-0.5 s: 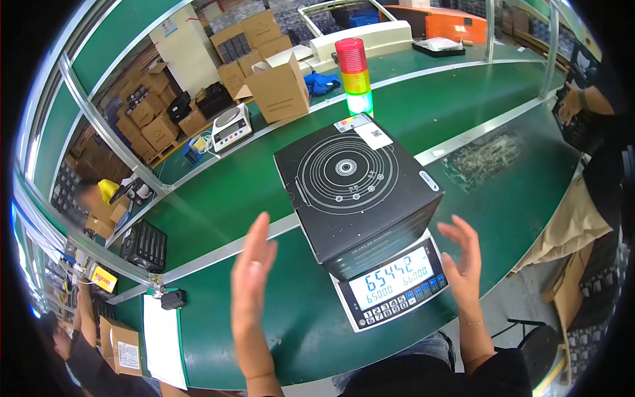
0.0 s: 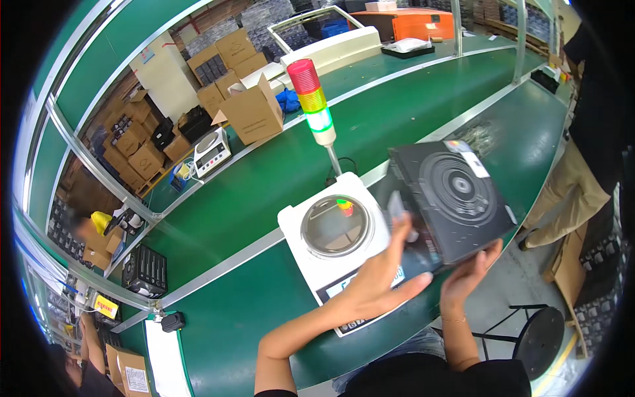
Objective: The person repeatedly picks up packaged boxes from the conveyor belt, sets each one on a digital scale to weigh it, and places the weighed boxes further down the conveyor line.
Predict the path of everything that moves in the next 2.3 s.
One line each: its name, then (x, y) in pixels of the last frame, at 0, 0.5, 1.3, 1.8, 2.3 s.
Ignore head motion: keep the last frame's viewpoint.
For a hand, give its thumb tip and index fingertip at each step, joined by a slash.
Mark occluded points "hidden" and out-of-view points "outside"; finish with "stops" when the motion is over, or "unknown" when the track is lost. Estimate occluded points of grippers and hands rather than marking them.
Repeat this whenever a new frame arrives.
black product box: (446, 203) (488, 210) (519, 129) stops
left hand: (424, 280)/(400, 219) (438, 246)/(454, 245) (260, 298)/(268, 289) (274, 300)/(276, 293) (221, 271)/(198, 275)
right hand: (479, 253)/(494, 233) (469, 245)/(513, 224) (470, 178)/(469, 170) (439, 182)/(435, 180) (435, 185)/(431, 184)

